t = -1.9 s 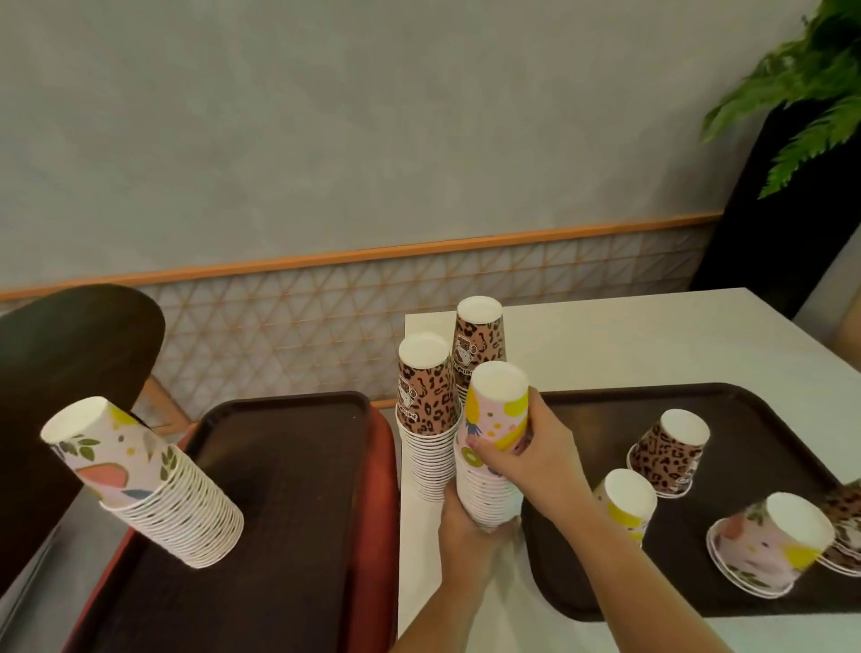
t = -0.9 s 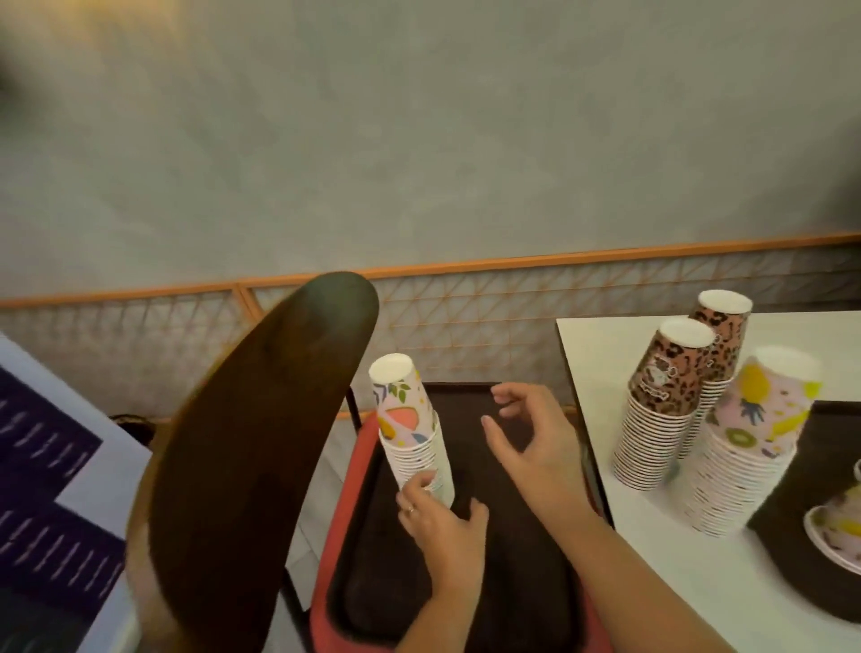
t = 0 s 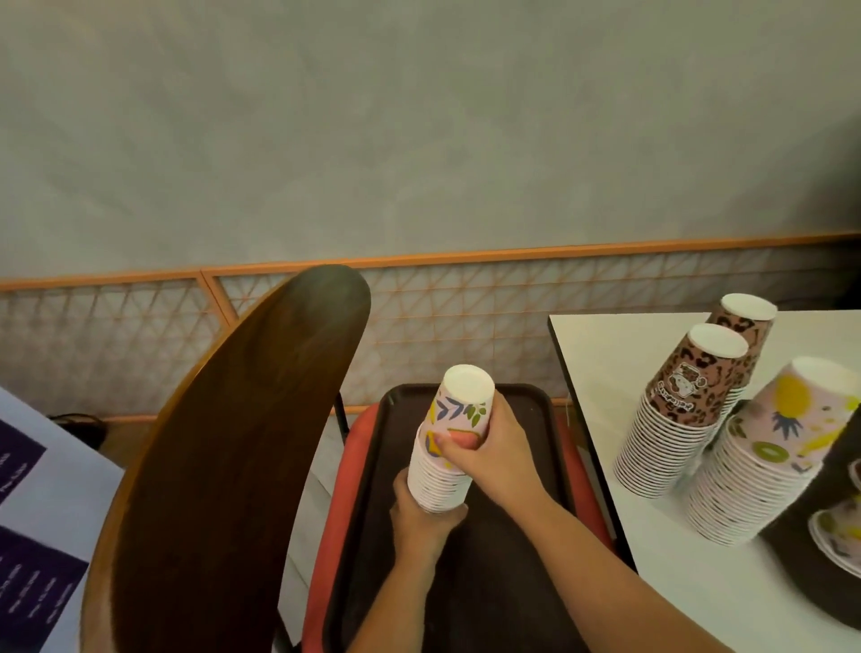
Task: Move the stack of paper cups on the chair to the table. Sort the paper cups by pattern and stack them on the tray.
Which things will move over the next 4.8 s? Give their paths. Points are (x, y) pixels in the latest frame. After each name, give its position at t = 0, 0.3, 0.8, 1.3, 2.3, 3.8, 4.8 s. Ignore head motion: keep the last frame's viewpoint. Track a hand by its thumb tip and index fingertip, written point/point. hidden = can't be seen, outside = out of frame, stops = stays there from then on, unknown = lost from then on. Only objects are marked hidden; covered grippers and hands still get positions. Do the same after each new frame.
stack of pink pineapple-print paper cups: (770, 451) (770, 451) (770, 451) (770, 451) (778, 456) (767, 418) outside
stack of pink leaf-and-watermelon paper cups: (451, 439) (499, 427) (716, 470) (763, 501) (714, 511) (732, 507) (732, 507)
left hand: (472, 509)/(414, 466) (517, 505)/(465, 455) (726, 573)/(645, 498) (756, 579)/(666, 520) (757, 621)/(707, 603) (806, 476)/(714, 463) outside
right hand: (429, 438)/(460, 389) (477, 433)/(511, 386) (686, 463)/(734, 411) (762, 505)/(775, 427) (801, 421)/(828, 355) outside outside

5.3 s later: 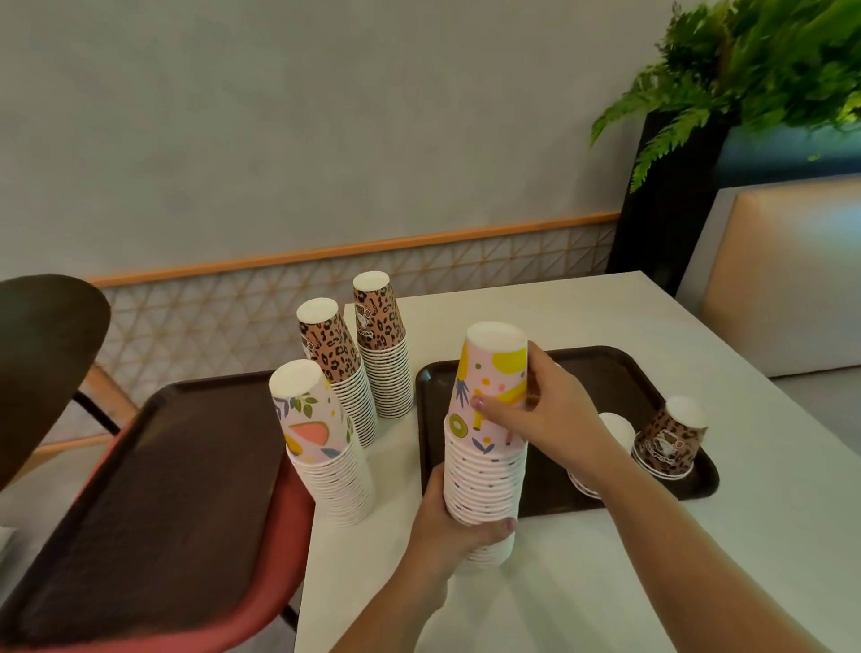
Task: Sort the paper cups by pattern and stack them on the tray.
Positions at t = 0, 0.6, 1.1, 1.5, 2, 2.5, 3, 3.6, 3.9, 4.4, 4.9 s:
stack of pink pineapple-print paper cups: (487, 442) (475, 490) (441, 451) (443, 441) (450, 429) (450, 471) (448, 474) (437, 435) (436, 428) (439, 469) (427, 436)
bunch of pink banana-print cups: hidden (504, 361) (526, 364) (501, 436) (501, 436) (501, 436) (501, 436) (501, 436) hidden hidden hidden
bunch of pink banana-print cups: hidden hidden hidden hidden hidden (453, 379) (454, 369) (506, 364) (496, 431) stops
bunch of pink banana-print cups: hidden hidden hidden hidden hidden hidden hidden hidden hidden (447, 371) (508, 340)
left hand: (527, 533)/(475, 457) (511, 529)/(460, 466) (483, 509)/(433, 463) (489, 502)/(435, 453) (487, 487)/(438, 440) (487, 491)/(440, 444) (486, 495)/(436, 445) (481, 485)/(426, 438) (481, 480)/(427, 432) (484, 483)/(429, 433) (468, 479)/(415, 432)
right hand: (470, 397)/(488, 347) (490, 349)/(498, 325) (509, 359)/(536, 339) (483, 381)/(510, 342) (433, 391)/(444, 344) (439, 381)/(450, 338) (443, 358)/(454, 322) (495, 356)/(521, 323) (446, 380)/(466, 319) (436, 368)/(447, 327) (502, 335)/(528, 302)

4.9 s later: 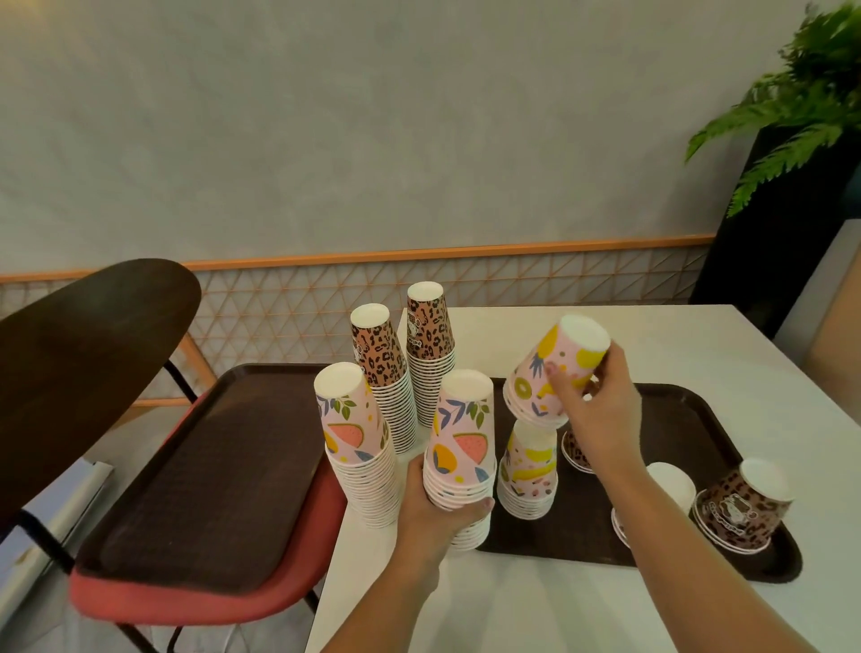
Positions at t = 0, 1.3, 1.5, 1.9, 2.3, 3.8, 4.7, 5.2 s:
bunch of pink banana-print cups: (556, 370) (530, 454) (530, 454) hidden hidden hidden hidden hidden
bunch of pink watermelon-print cups: hidden (515, 362) (561, 356) (528, 438) (528, 438) hidden hidden hidden
bunch of pink watermelon-print cups: hidden hidden hidden hidden (464, 425) (537, 438) (537, 438) hidden
bunch of pink pineapple-print cups: hidden hidden hidden hidden hidden (467, 442) (558, 367) (547, 440)
right hand: (550, 364)/(584, 331) (515, 361)/(529, 344) (550, 356)/(577, 329) (483, 407)/(526, 338) (446, 431)/(467, 376) (448, 447)/(473, 394) (531, 361)/(569, 323) (499, 396)/(546, 331)

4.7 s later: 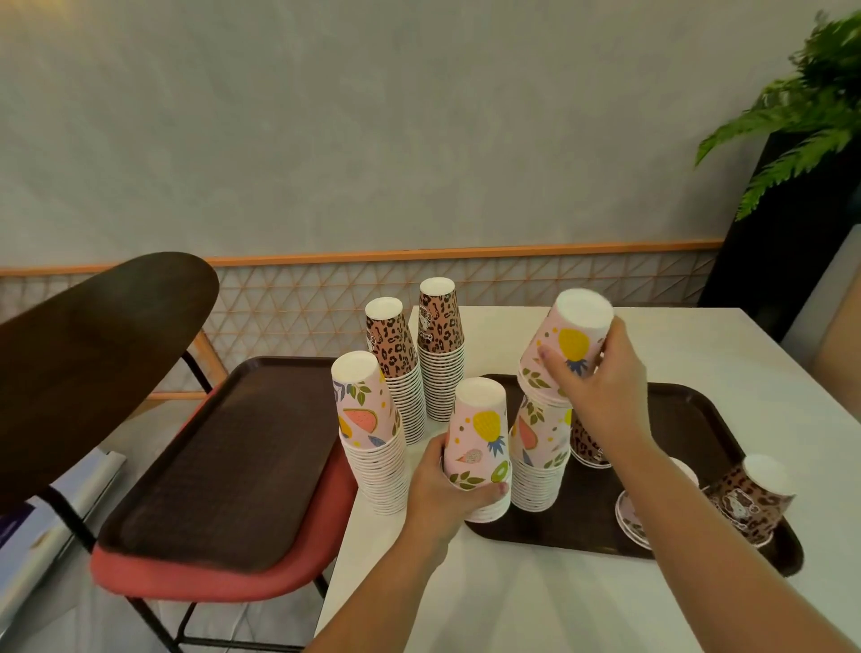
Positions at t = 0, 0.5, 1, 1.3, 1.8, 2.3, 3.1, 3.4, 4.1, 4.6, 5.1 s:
stack of pink pineapple-print paper cups: (478, 448) (478, 446) (485, 449) (491, 486) (484, 448) (485, 360) (551, 370) (552, 382) stops
stack of pink leaf-and-watermelon paper cups: (371, 434) (371, 434) (371, 434) (371, 434) (371, 434) (371, 434) (371, 434) (371, 434) (371, 434) (369, 426) (394, 432)
bunch of pink pineapple-print cups: (566, 346) (555, 406) (555, 406) (555, 406) (555, 406) hidden hidden hidden hidden hidden hidden
bunch of pink pineapple-print cups: hidden hidden (485, 415) (499, 401) (592, 317) (559, 402) hidden hidden hidden hidden hidden
left hand: (509, 491)/(468, 436) (510, 490)/(468, 435) (525, 503)/(478, 423) (529, 505)/(482, 435) (517, 498)/(473, 444) (525, 416)/(482, 367) (575, 418)/(537, 374) (587, 433)/(537, 387) (382, 487)/(353, 494) (406, 474)/(375, 417) (407, 514)/(393, 454)
right hand: (539, 352)/(576, 316) (508, 384)/(554, 324) (458, 432)/(485, 391) (473, 408)/(498, 378) (551, 325)/(593, 289) (560, 355)/(585, 311) (541, 401)/(558, 352) (542, 420)/(558, 374) (395, 384)/(416, 337) (332, 409)/(365, 361) (360, 420)/(391, 374)

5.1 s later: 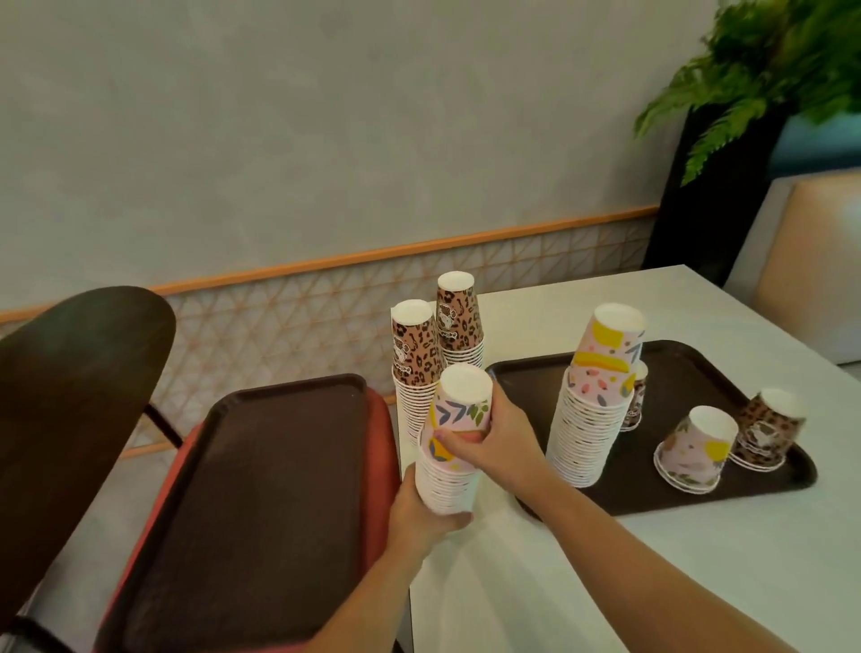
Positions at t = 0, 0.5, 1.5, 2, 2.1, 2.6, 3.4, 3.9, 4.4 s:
stack of pink leaf-and-watermelon paper cups: (453, 440) (527, 446) (733, 439) (718, 439) (710, 441) (680, 496) (676, 464) (661, 460) (655, 455)
bunch of pink leaf-print cups: hidden hidden hidden (728, 371) (719, 374) (724, 361) (771, 310) (715, 376) (691, 427)
left hand: (482, 523)/(444, 464) (542, 547)/(499, 466) (766, 548)/(677, 456) (743, 549)/(670, 457) (737, 551)/(664, 461) (735, 548)/(654, 458) (738, 547)/(653, 460) (725, 543)/(635, 456) (718, 533)/(633, 453)
right hand: (433, 435)/(454, 379) (514, 406)/(533, 360) (754, 386)/(736, 339) (736, 372)/(726, 332) (728, 374)/(718, 334) (736, 345)/(725, 315) (807, 281)/(788, 266) (713, 375)/(735, 346) (689, 434)/(710, 393)

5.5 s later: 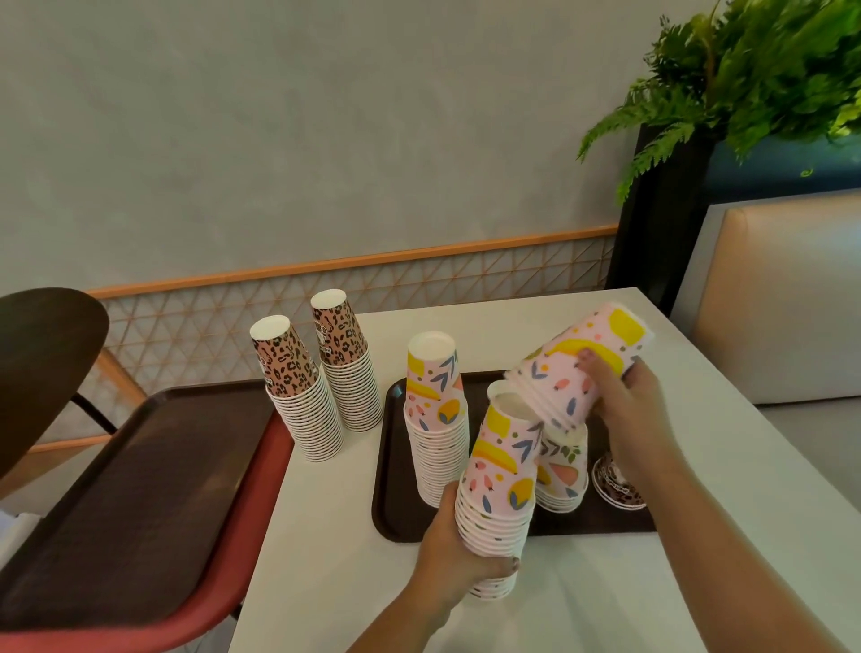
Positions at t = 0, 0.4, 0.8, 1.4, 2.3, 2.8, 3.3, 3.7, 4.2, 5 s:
stack of pink leaf-and-watermelon paper cups: (498, 494) (492, 492) (489, 490) (499, 483) (506, 487) (506, 481) (513, 512) (509, 482) (512, 468) (519, 486)
bunch of pink yellow-striped cups: (580, 366) (578, 398) (569, 448) (577, 445) (577, 445) hidden hidden hidden hidden hidden
bunch of pink yellow-striped cups: hidden hidden hidden (505, 444) (603, 375) (578, 442) (578, 442) (578, 442) hidden hidden
bunch of pink leaf-print cups: hidden hidden hidden hidden hidden hidden (541, 406) (618, 343) (587, 441) (587, 441)
left hand: (527, 573)/(485, 481) (520, 568)/(476, 480) (521, 561)/(476, 475) (532, 555)/(489, 472) (535, 551)/(496, 474) (536, 544)/(497, 468) (547, 546)/(508, 471) (543, 537)/(498, 464) (547, 523)/(503, 453) (550, 528)/(509, 465)
right hand: (572, 352)/(572, 349) (556, 403)/(589, 373) (552, 453)/(585, 417) (488, 461)/(500, 401) (576, 381)/(615, 349) (520, 415)/(542, 352) (520, 410)/(548, 377) (587, 351)/(632, 308) (535, 407)/(573, 344) (552, 367)/(592, 336)

